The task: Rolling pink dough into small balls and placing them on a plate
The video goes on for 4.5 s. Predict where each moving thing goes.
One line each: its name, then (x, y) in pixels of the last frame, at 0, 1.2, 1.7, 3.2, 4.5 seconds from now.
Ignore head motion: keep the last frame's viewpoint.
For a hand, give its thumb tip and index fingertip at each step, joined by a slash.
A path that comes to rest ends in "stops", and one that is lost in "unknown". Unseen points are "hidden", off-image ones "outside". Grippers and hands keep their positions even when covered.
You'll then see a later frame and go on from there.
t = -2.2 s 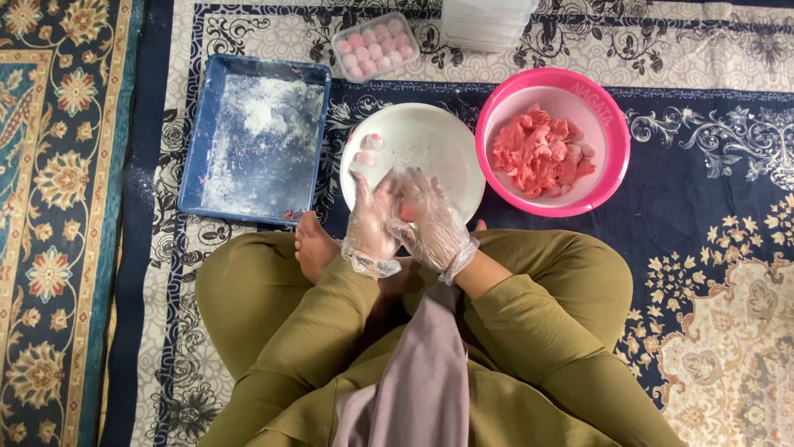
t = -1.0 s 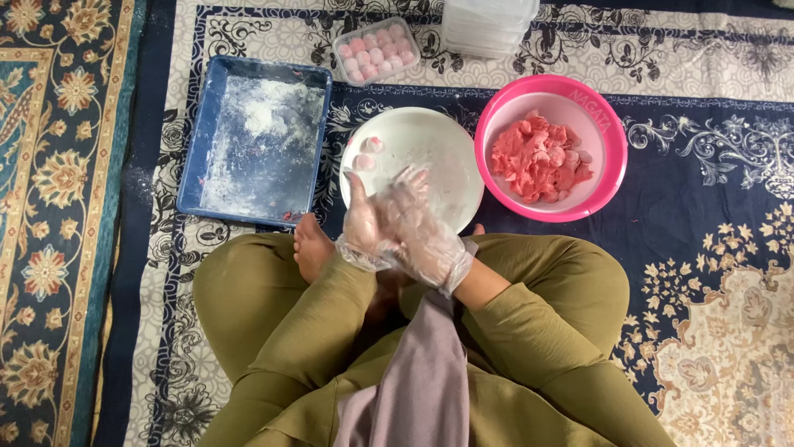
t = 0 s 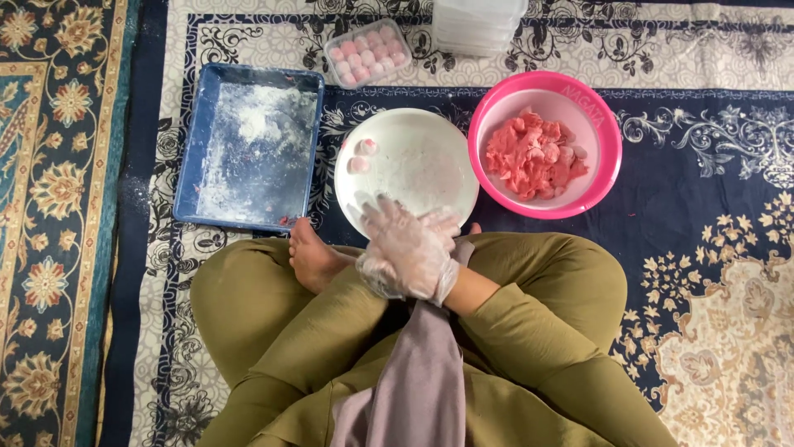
left hand: (369, 246)/(377, 199) (367, 184)/(356, 175) (371, 190)/(365, 180) (379, 193)/(376, 188) (401, 199)/(399, 204)
right hand: (403, 235)/(372, 196) (388, 225)/(381, 210) (409, 195)/(411, 187) (417, 191)/(415, 181) (406, 228)/(401, 211)

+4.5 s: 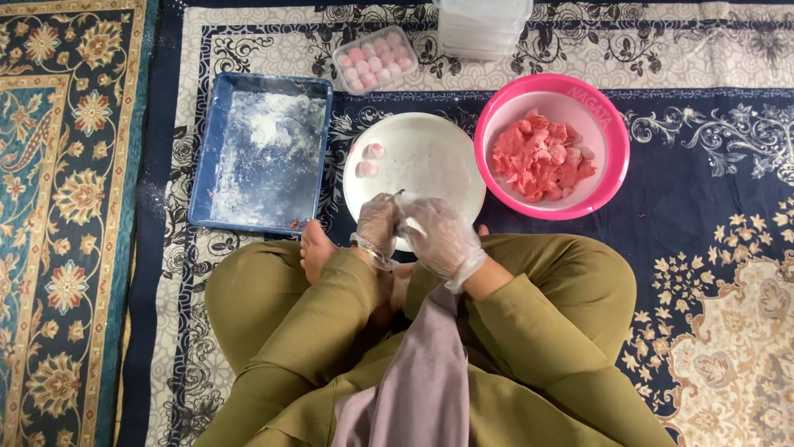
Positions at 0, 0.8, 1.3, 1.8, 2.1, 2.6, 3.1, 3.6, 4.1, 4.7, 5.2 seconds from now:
left hand: (403, 198)/(402, 203) (354, 181)/(391, 187) (369, 176)/(414, 174) (365, 175)/(418, 173) (343, 170)/(395, 166) (359, 167)/(405, 174) (367, 202)/(397, 184) (378, 183)/(425, 186) (368, 178)/(412, 181) (377, 179)/(398, 182) (379, 201)/(375, 184)
right hand: (408, 225)/(403, 208) (378, 217)/(375, 190) (381, 220)/(383, 179) (387, 209)/(391, 173) (369, 232)/(372, 190) (376, 228)/(370, 190) (387, 211)/(386, 175) (397, 194)/(400, 165) (395, 201)/(393, 175) (385, 200)/(386, 188) (418, 221)/(419, 222)

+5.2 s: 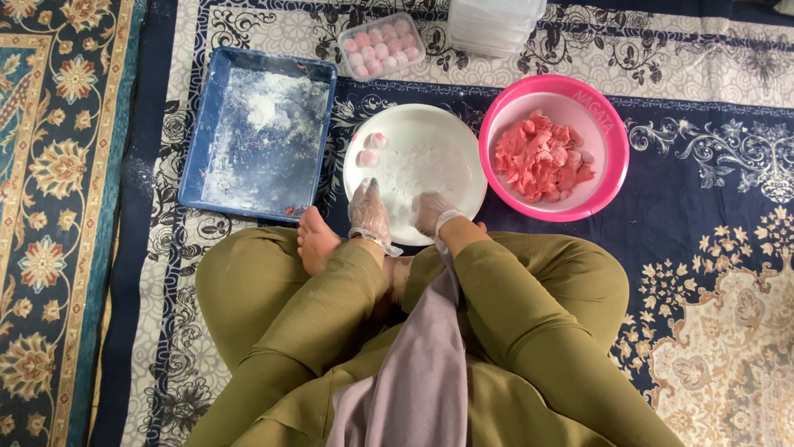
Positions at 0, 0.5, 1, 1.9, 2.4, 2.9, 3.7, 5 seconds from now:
left hand: (378, 194)/(375, 177) (381, 184)/(377, 181) (390, 197)/(388, 200) (370, 189)/(371, 197) (410, 203)/(416, 211) (412, 204)/(417, 205) stops
right hand: (417, 217)/(417, 219) (403, 216)/(401, 214) (407, 212)/(408, 210) (491, 157)/(509, 121) (508, 119)/(514, 136) (509, 127)/(506, 143) (511, 139)/(511, 138) (504, 147)/(504, 151)

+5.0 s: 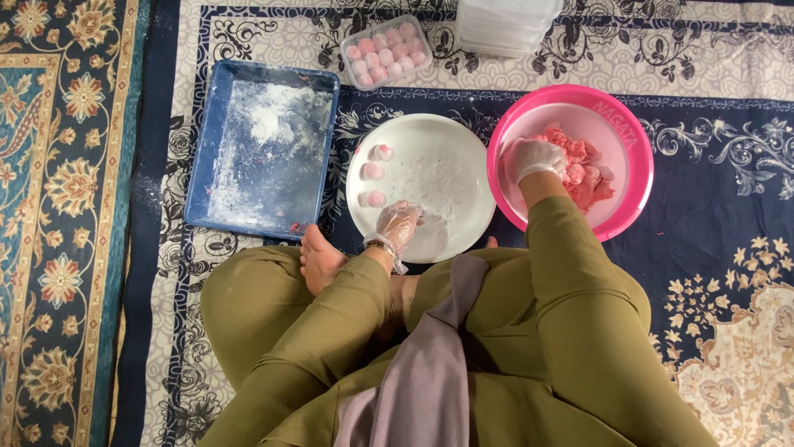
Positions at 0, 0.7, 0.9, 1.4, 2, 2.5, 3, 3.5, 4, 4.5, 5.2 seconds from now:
piece of pink dough: hidden hidden (525, 127) (428, 250) (411, 235) (422, 233) (418, 228) (406, 224) (404, 224) (409, 215) (421, 227)
left hand: (421, 215)/(425, 213) (418, 214)/(427, 215) (426, 206)/(431, 204) (427, 235)/(430, 236) (404, 209)/(423, 223) (420, 219)/(422, 239) (424, 216)/(428, 230) (418, 216)/(419, 223) (420, 224)/(415, 228) (399, 203)/(415, 207) (425, 241)/(418, 210)
right hand: (517, 156)/(518, 159) (523, 136)/(524, 129) (523, 127)/(516, 111) (419, 264)/(423, 222) (417, 245)/(418, 234) (419, 239)/(414, 225) (426, 230)/(420, 217) (415, 233)/(415, 211) (423, 232)/(424, 224) (526, 168)/(541, 170) (399, 255)/(404, 198)

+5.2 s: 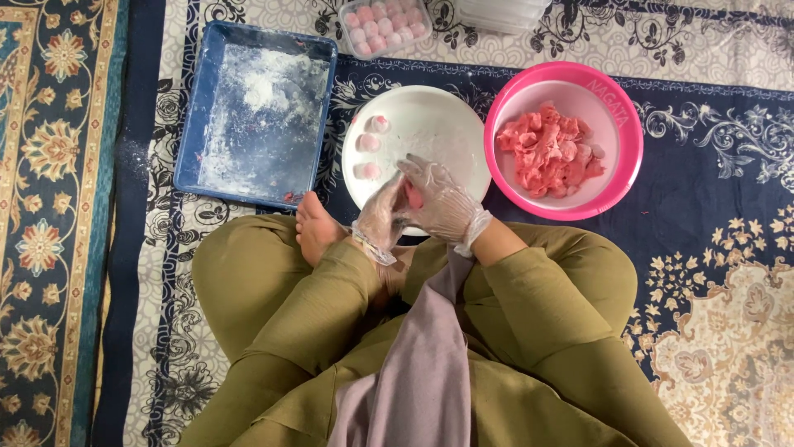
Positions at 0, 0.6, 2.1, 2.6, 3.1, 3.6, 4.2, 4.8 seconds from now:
piece of pink dough: (413, 195) hidden (412, 200) (405, 197) (412, 192) (413, 190) (409, 182) (408, 179)
left hand: (416, 212)/(410, 180) (417, 174)/(443, 196) (410, 184)/(418, 181) (421, 199)/(418, 197) (421, 201)/(424, 178) (419, 180)/(423, 184) (412, 188)/(413, 183) (413, 187)/(410, 178)
right hand: (392, 217)/(398, 161) (419, 185)/(417, 178) (404, 199)/(401, 175) (402, 177)/(398, 173) (413, 197)/(409, 177) (416, 191)/(413, 180) (418, 190)/(412, 172) (420, 173)/(423, 158)

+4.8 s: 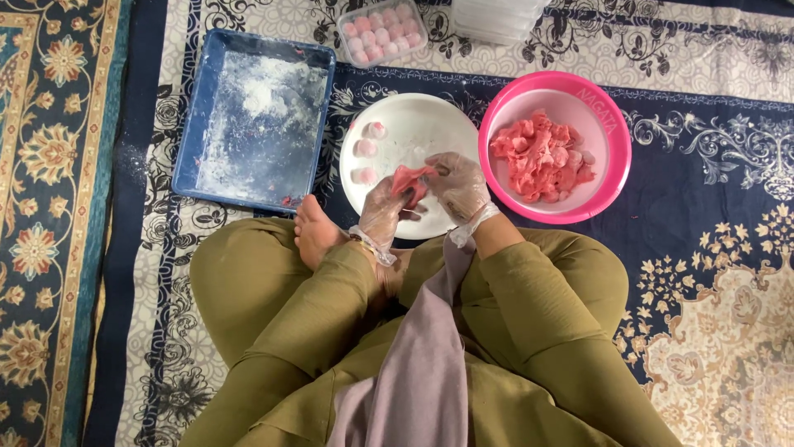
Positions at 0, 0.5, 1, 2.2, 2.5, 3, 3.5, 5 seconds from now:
left hand: (414, 189)/(412, 181) (413, 182)/(412, 182) (423, 206)/(424, 207) (412, 187)/(420, 177) (419, 189)/(419, 178) (407, 185)/(402, 186) (420, 189)/(415, 187) (413, 185)/(421, 190)
right hand: (421, 176)/(424, 161) (417, 194)/(406, 195) (408, 195)/(406, 180) (420, 187)/(417, 173) (415, 187)/(414, 173) (397, 208)/(401, 171) (403, 193)/(403, 179) (414, 194)/(419, 180)

